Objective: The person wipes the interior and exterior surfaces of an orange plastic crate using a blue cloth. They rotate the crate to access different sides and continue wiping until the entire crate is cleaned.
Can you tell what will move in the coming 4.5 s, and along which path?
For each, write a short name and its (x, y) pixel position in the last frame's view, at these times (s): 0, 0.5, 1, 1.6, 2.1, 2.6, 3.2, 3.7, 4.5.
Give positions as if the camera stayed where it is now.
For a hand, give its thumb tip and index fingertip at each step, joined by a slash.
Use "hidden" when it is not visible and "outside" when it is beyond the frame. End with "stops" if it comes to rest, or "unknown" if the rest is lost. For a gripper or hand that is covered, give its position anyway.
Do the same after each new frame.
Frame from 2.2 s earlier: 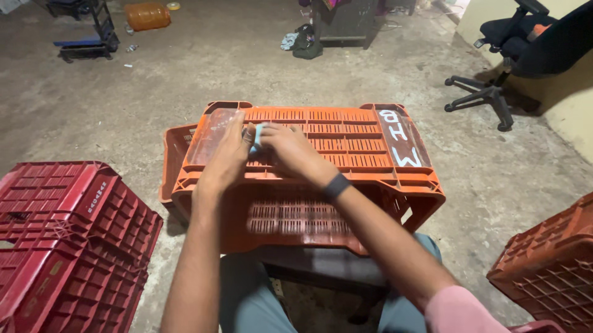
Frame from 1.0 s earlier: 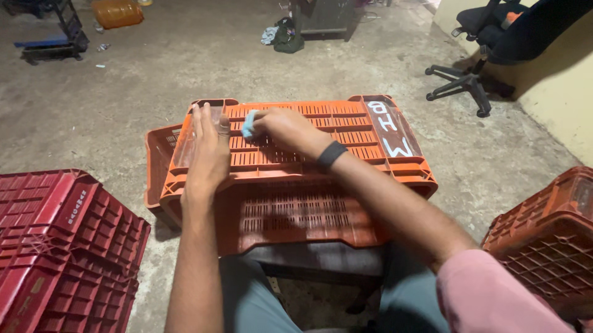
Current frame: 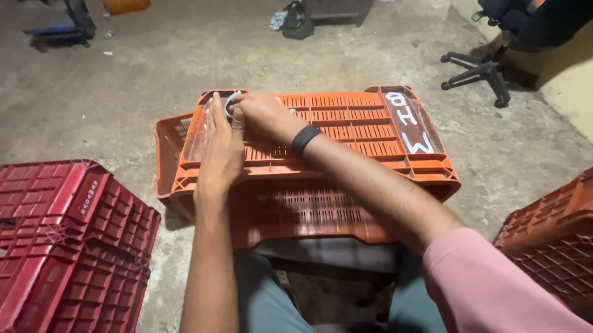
orange plastic crate marked MHB: (313, 166) (310, 169) (311, 172) (318, 175) (316, 174) (314, 174) (320, 174) (317, 169) (341, 162)
blue cloth: (233, 104) (359, 97) (314, 98) (250, 132) (363, 123) (313, 156) (479, 194) (424, 232) hidden
left hand: (240, 112)/(214, 95) (238, 113)/(214, 97) (238, 115)/(227, 101) (213, 112)/(205, 98) (218, 113)/(213, 100) (217, 111)/(211, 100) (182, 116)/(177, 93) (208, 210)/(213, 200) (170, 126)/(198, 121)
right hand: (238, 120)/(235, 116) (374, 100)/(372, 100) (287, 114)/(288, 113) (255, 138)/(246, 135) (381, 136)/(375, 134) (342, 173)/(324, 164) (498, 207)/(486, 188) (428, 213)/(417, 208) (476, 131)/(468, 140)

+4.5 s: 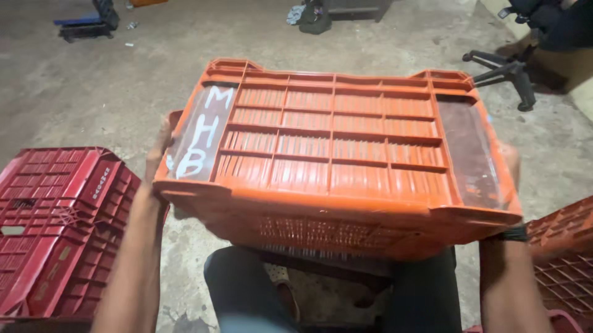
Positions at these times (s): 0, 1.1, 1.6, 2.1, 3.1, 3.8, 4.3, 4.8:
blue cloth: hidden (428, 165) (404, 109) (428, 158) (441, 143) (411, 99) (433, 158) (376, 155)
left hand: (160, 122)/(192, 117) (327, 168)/(320, 138) (364, 161)/(353, 144) (358, 158)/(352, 143) (355, 152)/(351, 142) stops
right hand: (482, 137)/(472, 147) (436, 197)/(438, 175) (417, 120)/(412, 108) (446, 182)/(433, 166) (435, 173)/(446, 147) (409, 121)/(407, 106) (454, 177)/(456, 174) (365, 177)/(367, 174)

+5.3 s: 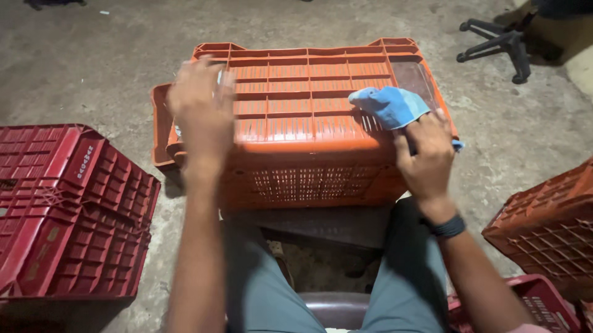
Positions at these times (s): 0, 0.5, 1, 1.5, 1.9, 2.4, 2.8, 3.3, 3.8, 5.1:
blue cloth: (393, 106) (257, 123) (382, 114) (235, 121) (348, 118) (242, 112) (204, 106) (196, 80) (216, 114) (187, 59)
left hand: (233, 82)/(223, 69) (215, 94)/(196, 83) (210, 89)/(195, 76) (207, 87)/(190, 77) (208, 86)/(193, 77) (167, 79)/(179, 71) (154, 83)/(159, 77) (141, 89)/(163, 76) (143, 88)/(159, 78) (152, 82)/(166, 80)
right hand: (396, 133)/(401, 123) (268, 161)/(260, 146) (390, 146)/(389, 134) (238, 157)/(229, 142) (370, 149)/(365, 130) (231, 137)/(232, 130) (202, 126)/(207, 128) (198, 98)/(204, 97) (197, 106)/(211, 114) (194, 67)/(191, 62)

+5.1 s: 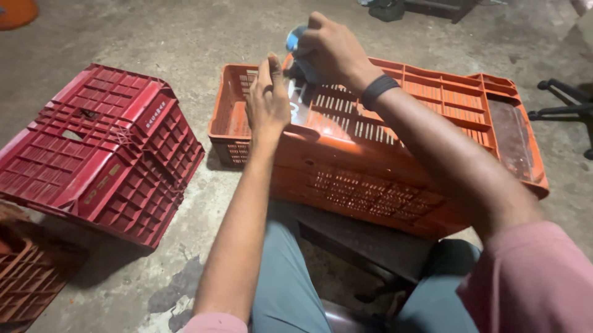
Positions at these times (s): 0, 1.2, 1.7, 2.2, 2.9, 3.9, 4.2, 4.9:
blue cloth: (299, 48) (296, 84) (386, 128) (506, 143) (350, 100) (344, 91) (404, 103) (338, 90)
left hand: (272, 60)/(273, 61) (276, 58)/(275, 63) (295, 65)/(276, 69) (316, 99)/(296, 63) (336, 72)/(326, 65) (330, 58)/(320, 75) (328, 60)/(321, 72) (325, 61)/(326, 64)
right hand: (303, 57)/(301, 52) (307, 106)/(297, 106) (397, 155)/(383, 140) (515, 170)/(516, 147) (344, 134)/(342, 109) (330, 128)/(330, 103) (417, 134)/(415, 110) (323, 127)/(324, 100)

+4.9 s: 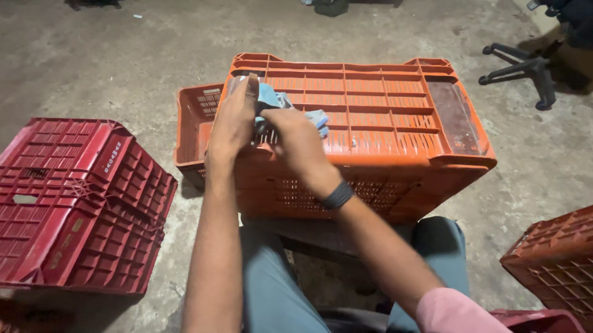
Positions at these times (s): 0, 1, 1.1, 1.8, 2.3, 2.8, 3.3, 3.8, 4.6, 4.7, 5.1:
orange plastic crate marked MHB: (350, 141) (344, 140) (345, 139) (346, 143) (352, 139) (348, 144) (338, 144) (350, 142) (342, 144) stops
blue cloth: (276, 101) (269, 76) (287, 79) (342, 67) (219, 58) (277, 59) (359, 56) (279, 56) (437, 58) (428, 52) (434, 53)
left hand: (251, 79)/(259, 78) (248, 76)/(253, 79) (248, 76)/(254, 82) (254, 79)/(254, 84) (221, 73)/(211, 64) (221, 69)/(220, 67) (229, 68)/(227, 69) (232, 72)/(234, 77) (229, 72)/(228, 79) stops
right hand: (271, 139)/(264, 114) (276, 103)/(272, 96) (300, 97)/(295, 92) (344, 79)/(343, 78) (217, 78)/(220, 77) (296, 66)/(284, 67) (365, 71)/(361, 64) (294, 70)/(283, 67) (449, 66)/(443, 51) (438, 61)/(431, 47) (445, 65)/(436, 57)

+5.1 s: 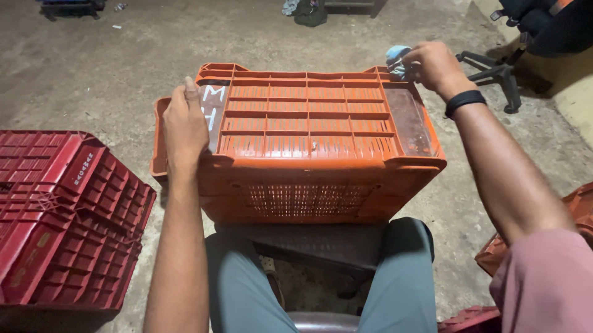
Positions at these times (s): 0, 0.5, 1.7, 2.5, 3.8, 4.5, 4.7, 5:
blue cloth: (399, 61) (311, 67) (397, 75) (294, 143) (274, 140) (197, 79) (192, 82) (207, 126)
left hand: (189, 82)/(194, 90) (194, 80)/(197, 90) (224, 93)/(208, 86) (215, 92)/(206, 97) (178, 80)/(182, 77) (143, 87)/(167, 79) (147, 87)/(164, 79) (153, 85)/(166, 81)
right hand: (410, 72)/(402, 64) (324, 80)/(318, 73) (413, 92)/(402, 86) (308, 182)/(299, 159) (299, 165)/(286, 150) (206, 97)/(205, 97) (210, 101)/(200, 99) (216, 144)/(200, 139)

